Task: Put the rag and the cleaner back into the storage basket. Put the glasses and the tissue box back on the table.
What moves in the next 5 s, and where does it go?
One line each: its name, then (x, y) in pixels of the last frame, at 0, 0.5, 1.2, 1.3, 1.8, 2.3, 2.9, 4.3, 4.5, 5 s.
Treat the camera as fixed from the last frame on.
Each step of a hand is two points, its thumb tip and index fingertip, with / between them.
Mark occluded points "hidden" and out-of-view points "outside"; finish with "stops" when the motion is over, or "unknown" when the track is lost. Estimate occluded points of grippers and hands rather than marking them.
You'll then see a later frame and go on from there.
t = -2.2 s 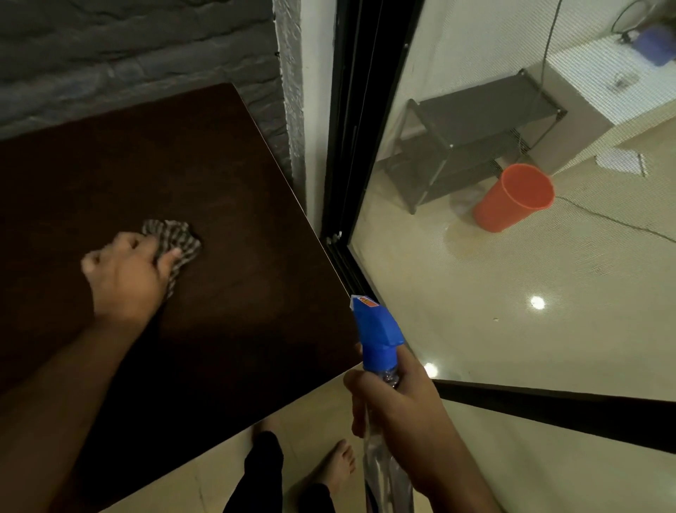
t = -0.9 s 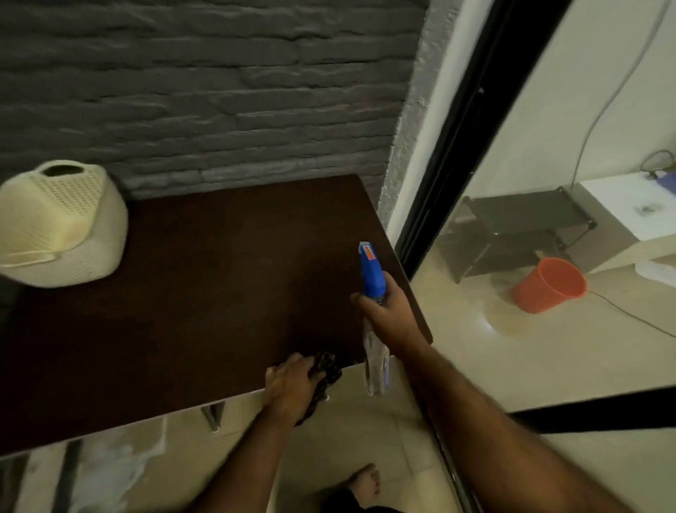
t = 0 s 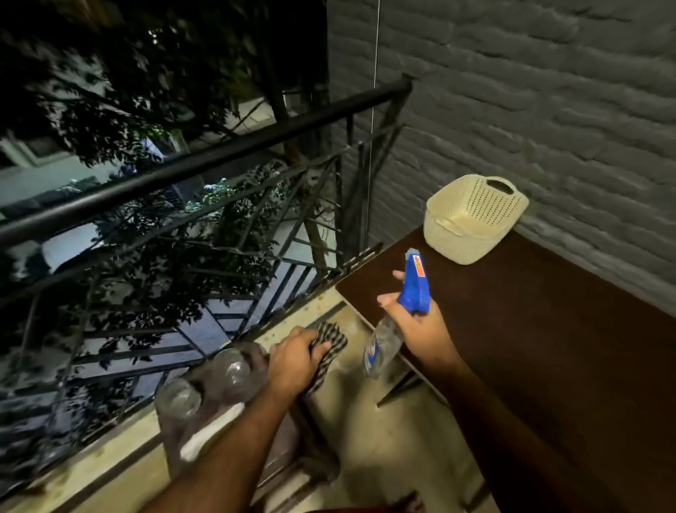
checkered rag: (325, 349) (405, 275) (478, 205) (470, 222) (463, 242) (464, 233) stops
clear spray bottle with blue nozzle: (396, 320) (476, 274) (542, 141) (535, 145) (500, 183) (494, 188) stops
clear drinking glass: (180, 400) (180, 400) (180, 400) (180, 400) (180, 400) (180, 400) (180, 400) (174, 389) (170, 378) (310, 295)
clear drinking glass: (232, 370) (232, 370) (232, 370) (232, 370) (232, 370) (232, 370) (232, 370) hidden (238, 364) (380, 295)
left hand: (328, 340)/(319, 333) (411, 267)/(402, 263) (489, 203)/(476, 205) (477, 220)/(468, 220) (464, 234)/(464, 236) (469, 214)/(470, 214) (410, 275)/(403, 255) (187, 400)/(173, 372) (184, 392)/(174, 359) (318, 315)/(314, 269)
right hand: (385, 302)/(391, 281) (475, 243)/(482, 238) (544, 107)/(545, 109) (535, 117)/(536, 117) (502, 161)/(503, 159) (503, 177)/(505, 167) (436, 271)/(435, 254) unknown

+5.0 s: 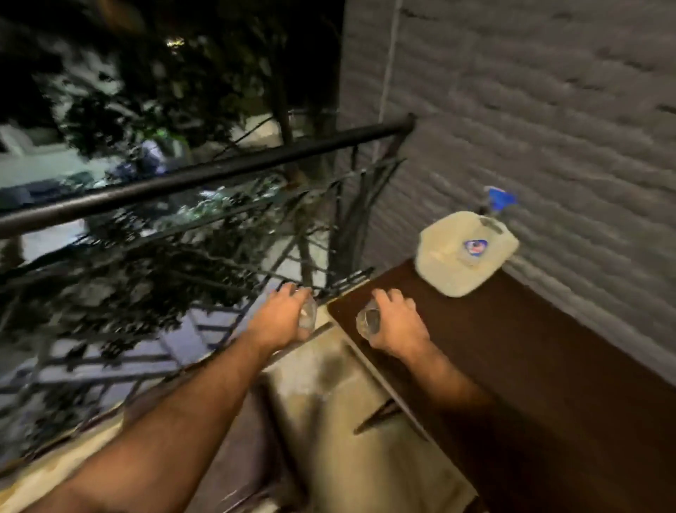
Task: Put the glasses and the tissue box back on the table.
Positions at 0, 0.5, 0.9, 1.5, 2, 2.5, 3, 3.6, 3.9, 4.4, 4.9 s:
clear drinking glass: (303, 314) (605, 389) (639, 386) (592, 321) (591, 324) (600, 325) (590, 324) stops
clear drinking glass: (371, 320) outside outside (658, 366) (640, 359) stops
wooden tissue box with white tissues: (195, 444) (195, 444) (195, 444) (195, 444) (195, 444) (195, 444) (195, 444) (195, 444) (195, 444) (192, 446) (264, 377)
left hand: (309, 335)/(309, 289) (612, 415)/(630, 362) (645, 405)/(667, 358) (604, 331)/(608, 302) (605, 333)/(600, 304) (615, 338)/(605, 302) (566, 347)/(559, 310) (297, 430)/(278, 398) (177, 485)/(159, 448) (176, 464)/(175, 436) (254, 388)/(260, 366)
right hand: (367, 335)/(375, 293) outside outside (658, 357)/outside (642, 350)/(669, 343) (641, 351)/(672, 342) (610, 372)/(630, 355) (354, 413)/(346, 385) (245, 445)/(241, 424) (217, 466)/(211, 443) (294, 380)/(292, 362)

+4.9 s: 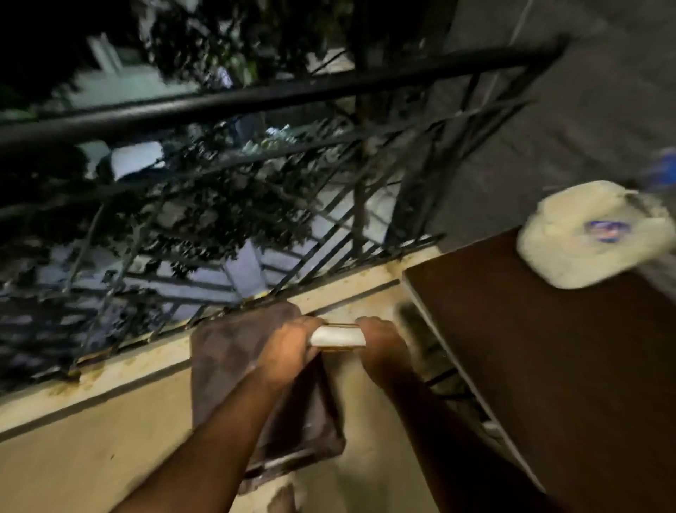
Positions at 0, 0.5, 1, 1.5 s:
wooden tissue box with white tissues: (338, 337) outside outside outside
left hand: (327, 348)/(335, 325) outside outside outside
right hand: (371, 348)/(370, 327) outside outside outside

